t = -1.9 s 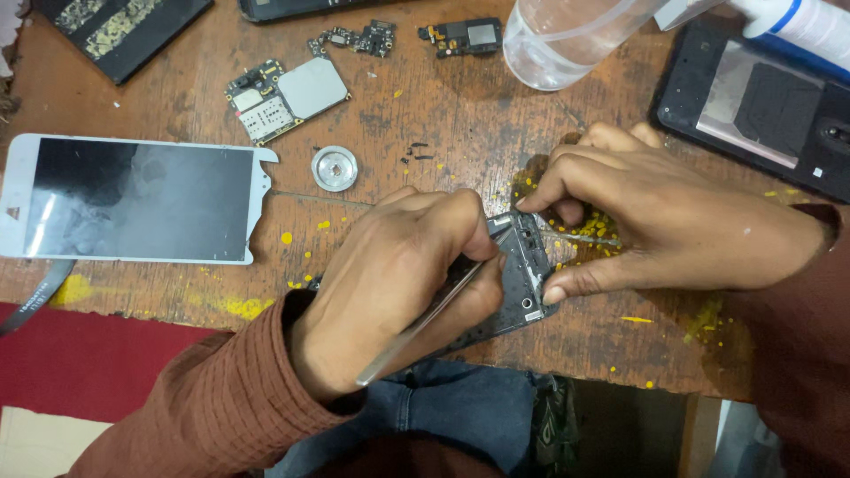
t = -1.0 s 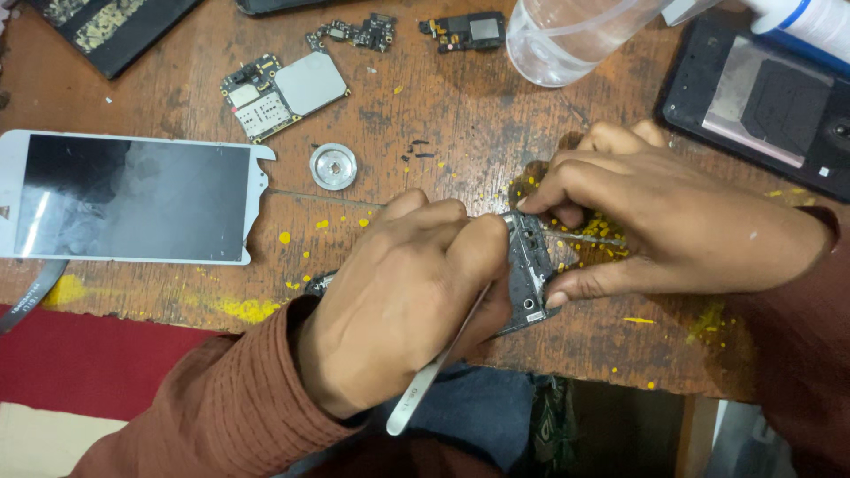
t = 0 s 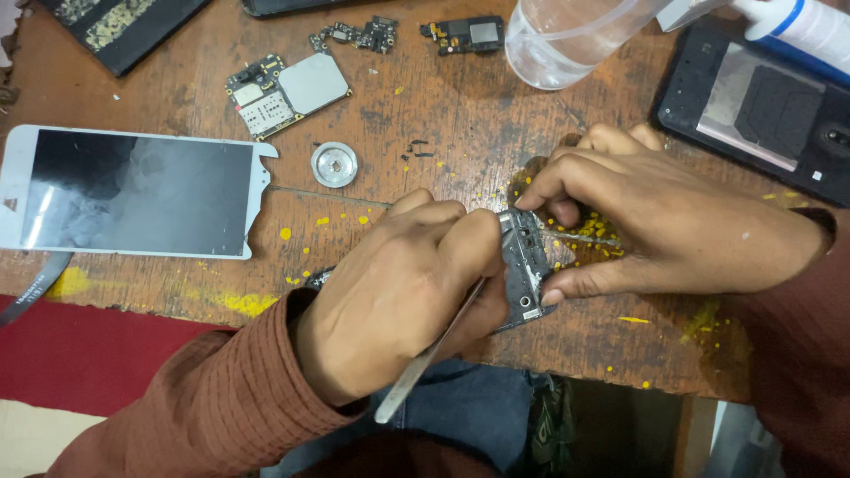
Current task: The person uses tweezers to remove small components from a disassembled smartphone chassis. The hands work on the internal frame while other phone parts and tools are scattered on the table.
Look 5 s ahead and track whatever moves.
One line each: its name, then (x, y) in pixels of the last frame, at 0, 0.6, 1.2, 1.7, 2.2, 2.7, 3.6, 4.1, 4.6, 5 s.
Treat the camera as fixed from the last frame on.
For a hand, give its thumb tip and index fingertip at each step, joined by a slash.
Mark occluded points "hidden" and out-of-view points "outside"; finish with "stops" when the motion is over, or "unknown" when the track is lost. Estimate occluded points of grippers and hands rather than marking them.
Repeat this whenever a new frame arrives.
dark smartphone chassis frame: (523, 279) (523, 277) (523, 276) (525, 277) (522, 277) (516, 278) (517, 279) (511, 270) (509, 264) (515, 291)
left hand: (497, 302)/(479, 273) (497, 291)/(480, 265) (498, 293)/(479, 273) (496, 296)/(479, 271) (495, 286)/(475, 259) (490, 281)/(462, 252) (493, 285)/(464, 252) (484, 303)/(470, 267) (471, 303)/(468, 270) (479, 308)/(467, 284)
right hand: (561, 316)/(533, 221) (558, 309)/(533, 213) (561, 312)/(537, 217) (562, 309)/(537, 214) (546, 294)/(532, 212) (525, 234)/(531, 199) (562, 238)/(528, 199) (528, 215)/(525, 180) (528, 202)/(530, 170) (535, 184)/(540, 163)

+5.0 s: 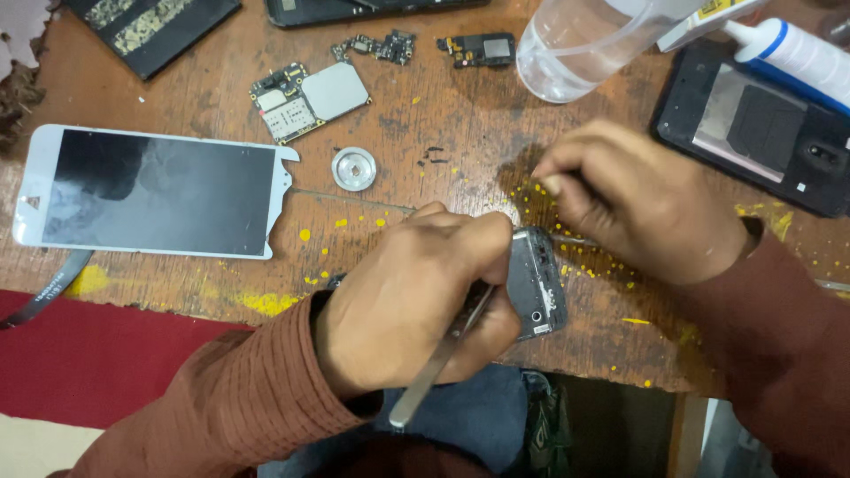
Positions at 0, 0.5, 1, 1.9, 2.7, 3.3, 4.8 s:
left hand: (497, 308)/(488, 284) (495, 313)/(486, 289) (497, 315)/(488, 287) (494, 313)/(482, 287) (495, 313)/(496, 279) (490, 314)/(496, 280) (512, 299)/(497, 266)
right hand: (545, 191)/(550, 171) (550, 167)/(532, 155) (544, 188)/(536, 166) (573, 247)/(538, 209) (532, 232)/(541, 200) (538, 237)/(534, 212) (552, 297)/(554, 222)

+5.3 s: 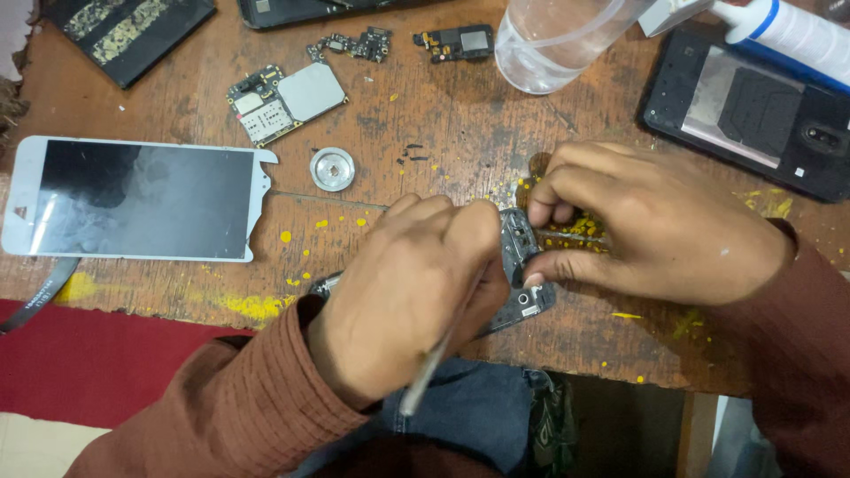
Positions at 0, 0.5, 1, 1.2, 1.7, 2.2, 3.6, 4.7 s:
metal tweezers: (448, 332) (453, 327) (451, 329) (454, 332) (463, 348) (460, 318) (469, 318) (469, 321)
left hand: (499, 275)/(476, 256) (500, 290)/(481, 258) (503, 283)/(487, 254) (504, 282)/(481, 259) (506, 279)/(487, 264) (507, 260)/(488, 242) (519, 269)/(491, 253) (525, 271)/(498, 248)
right hand: (533, 292)/(549, 221) (529, 294)/(547, 227) (531, 299)/(534, 210) (532, 296)/(536, 211) (531, 295)/(535, 208) (531, 299)/(530, 210) (536, 294)/(532, 215) (540, 271)/(531, 212)

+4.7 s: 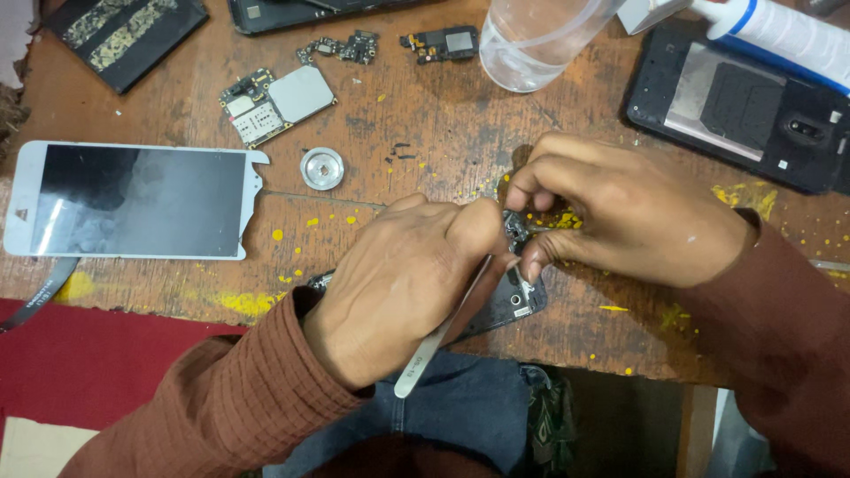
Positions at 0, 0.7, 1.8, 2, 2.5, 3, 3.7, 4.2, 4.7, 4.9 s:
metal tweezers: (454, 312) (440, 310) (425, 324) (425, 323) (437, 319) (444, 305) (454, 304) (450, 307) (452, 309) (450, 315)
left hand: (509, 263)/(481, 240) (505, 270)/(478, 247) (478, 285)/(458, 261) (479, 285)/(459, 261) (486, 286)/(474, 254) (494, 281)/(486, 264) (503, 265)/(491, 239) (494, 277)/(488, 257) (494, 261)/(478, 243) (499, 278)/(486, 253)
right hand: (528, 265)/(518, 208) (529, 278)/(521, 211) (520, 206)/(530, 185) (543, 167)/(552, 152) (551, 140)/(548, 102) (557, 318)/(510, 188) (554, 340)/(501, 204) (556, 336)/(511, 205) stops

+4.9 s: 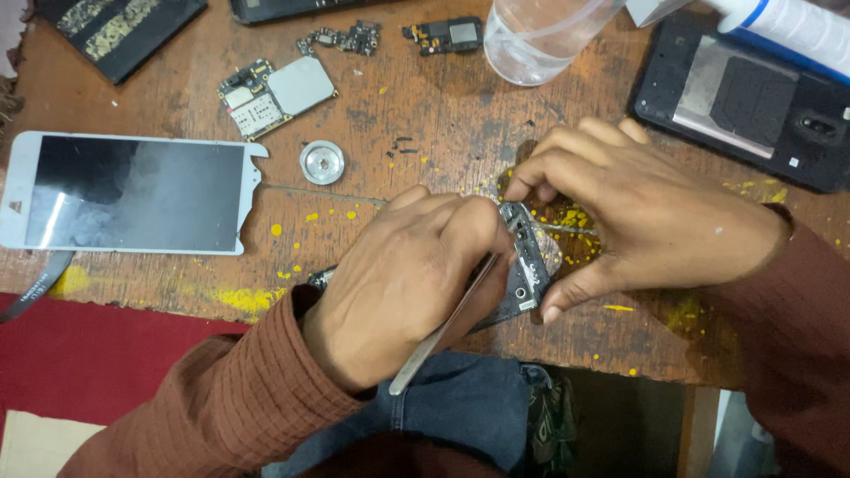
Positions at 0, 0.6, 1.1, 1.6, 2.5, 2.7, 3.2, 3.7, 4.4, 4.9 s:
metal tweezers: (452, 313) (454, 319) (443, 310) (446, 324) (461, 327) (463, 328) (462, 332) (457, 325) (430, 325) (431, 293)
dark smartphone chassis frame: (519, 271) (519, 264) (511, 260) (427, 261) (418, 274) (418, 273) (417, 273) (402, 279) (393, 281) (396, 285)
left hand: (502, 275)/(489, 250) (493, 258)/(480, 232) (496, 280)/(482, 248) (505, 272)/(493, 253) (511, 284)/(493, 252) (510, 259)/(490, 237) (512, 281)/(491, 252) (513, 279)/(497, 261) (495, 286)/(480, 261) (493, 273)/(465, 249)
right hand: (553, 335)/(511, 197) (555, 334)/(511, 192) (555, 296)/(588, 254) (512, 325)/(534, 278) (526, 321)/(552, 301) (514, 325)/(546, 293) (515, 318)/(550, 301) (519, 327)/(546, 300) (514, 345)/(543, 295) outside

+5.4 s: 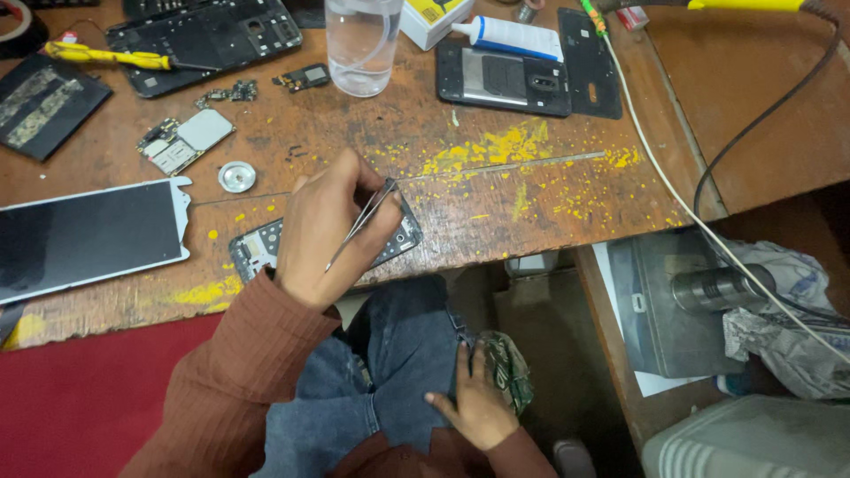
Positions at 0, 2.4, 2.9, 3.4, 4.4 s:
metal tweezers: (360, 223) (372, 231) (375, 232) (373, 236) (390, 216)
dark smartphone chassis frame: (329, 244) (329, 244) (329, 244) (329, 244) (346, 240)
left hand: (394, 199)/(370, 191) (405, 201)/(382, 190) (406, 204)/(383, 194) (406, 203)/(384, 192) (404, 215)/(388, 190)

